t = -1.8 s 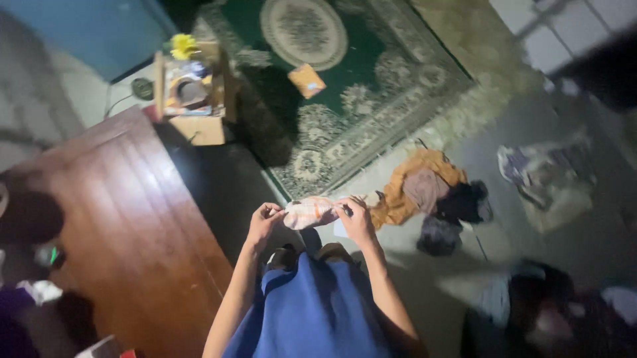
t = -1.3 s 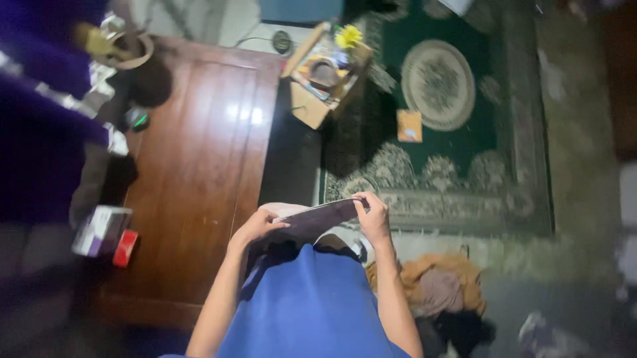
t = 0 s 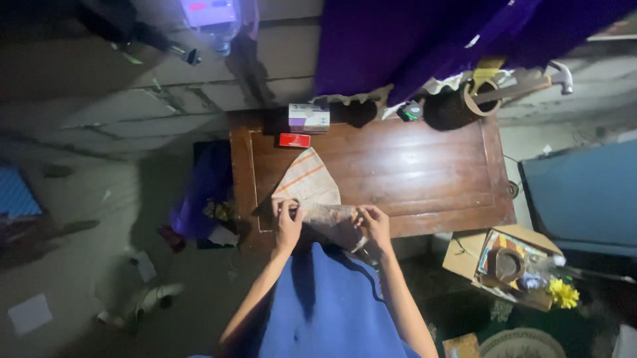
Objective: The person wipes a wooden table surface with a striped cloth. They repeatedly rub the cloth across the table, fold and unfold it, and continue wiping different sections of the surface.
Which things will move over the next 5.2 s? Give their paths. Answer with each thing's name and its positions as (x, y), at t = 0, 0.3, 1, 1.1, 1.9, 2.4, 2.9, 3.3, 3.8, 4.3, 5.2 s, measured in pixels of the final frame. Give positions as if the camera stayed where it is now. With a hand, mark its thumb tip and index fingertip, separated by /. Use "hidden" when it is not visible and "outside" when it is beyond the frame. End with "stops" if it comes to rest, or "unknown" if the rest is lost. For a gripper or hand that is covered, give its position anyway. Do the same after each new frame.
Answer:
white cloth with orange stripes: (317, 197) (311, 188) (355, 184) (356, 186) (382, 165) (365, 182) (348, 172) (339, 172) (345, 178) (366, 176) (461, 145)
left hand: (301, 209)/(296, 205) (331, 211)/(327, 208) (268, 191)/(272, 190) (276, 188)/(278, 187) (308, 193)/(305, 183) (333, 220)/(328, 198) (340, 232)/(336, 211) (335, 229)/(332, 201) (343, 214)/(339, 213) (344, 191)/(343, 192) (372, 121)/(369, 108)
right hand: (360, 210)/(356, 211) (338, 207)/(333, 209) (448, 198)/(444, 192) (441, 200)/(436, 197) (433, 225)/(420, 224) (417, 217)/(410, 216) (404, 193)/(407, 180) (393, 207)/(387, 193) (393, 241)/(400, 216) (430, 238)/(431, 230) (546, 215)/(543, 208)

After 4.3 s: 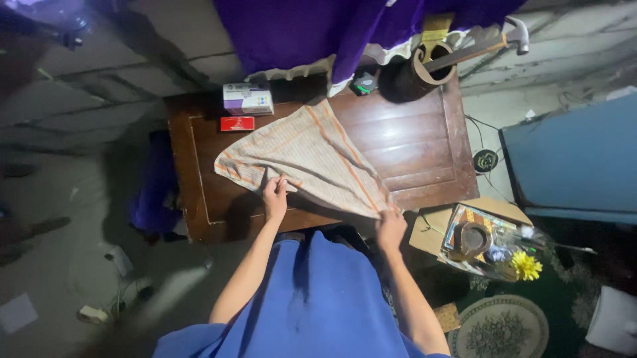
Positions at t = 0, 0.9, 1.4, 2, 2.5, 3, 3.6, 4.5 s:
white cloth with orange stripes: (309, 161) (375, 128) (335, 177) (342, 172) (340, 172) (342, 165) (345, 157) (333, 168)
left hand: (284, 180)/(284, 181) (274, 108)/(265, 93) (266, 193)/(266, 184) (266, 172)/(271, 178) (279, 188)/(274, 188) (272, 149)/(276, 138) (292, 157)/(286, 132) (259, 187)/(255, 188)
right hand: (380, 221)/(381, 213) (472, 198)/(469, 192) (392, 238)/(390, 236) (420, 207)/(418, 206) (418, 197)/(417, 194) (419, 176)/(418, 173) (399, 174)/(410, 169) (395, 204)/(399, 203)

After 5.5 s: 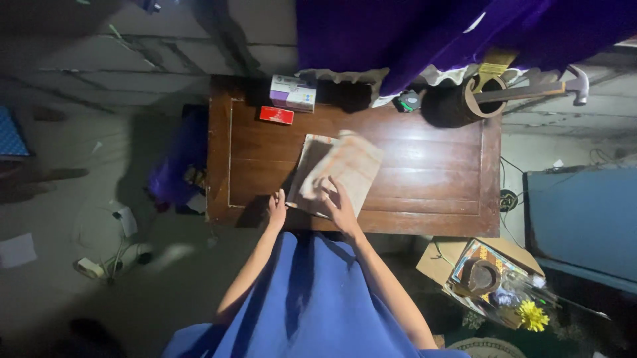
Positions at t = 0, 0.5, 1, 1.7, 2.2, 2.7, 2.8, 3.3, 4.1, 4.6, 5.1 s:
white cloth with orange stripes: (336, 174) (341, 184) (352, 190) (340, 188) (340, 189) (340, 184) (346, 184) (374, 200) (272, 194) (301, 181) (251, 189)
left hand: (286, 187)/(286, 194) (308, 196)/(302, 192) (317, 185)/(315, 180) (316, 199)/(316, 195) (306, 196)/(307, 193) (315, 198)/(306, 180) (328, 209)/(317, 187) (349, 201)/(354, 163) (246, 214)/(244, 177) (275, 206)/(278, 177) (227, 216)/(225, 184)
right hand: (330, 199)/(334, 181) (349, 227)/(359, 209) (367, 220)/(376, 209) (341, 184)/(336, 173) (380, 186)/(378, 181) (362, 174)/(361, 158) (363, 192)/(364, 171) (385, 220)/(401, 207) (285, 218)/(293, 192) (322, 195)/(329, 176) (264, 206)/(278, 181)

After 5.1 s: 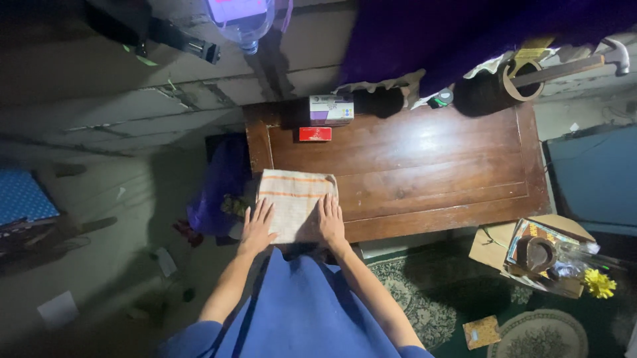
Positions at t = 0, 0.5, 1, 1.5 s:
white cloth with orange stripes: (297, 206) (373, 208) (348, 209) (407, 186)
left hand: (278, 235)/(272, 204) (344, 231)/(349, 202) (323, 231)/(326, 200) (382, 205)/(389, 174)
right hand: (311, 219)/(322, 194) (381, 224)/(399, 205) (360, 233)/(375, 208) (417, 208)/(433, 188)

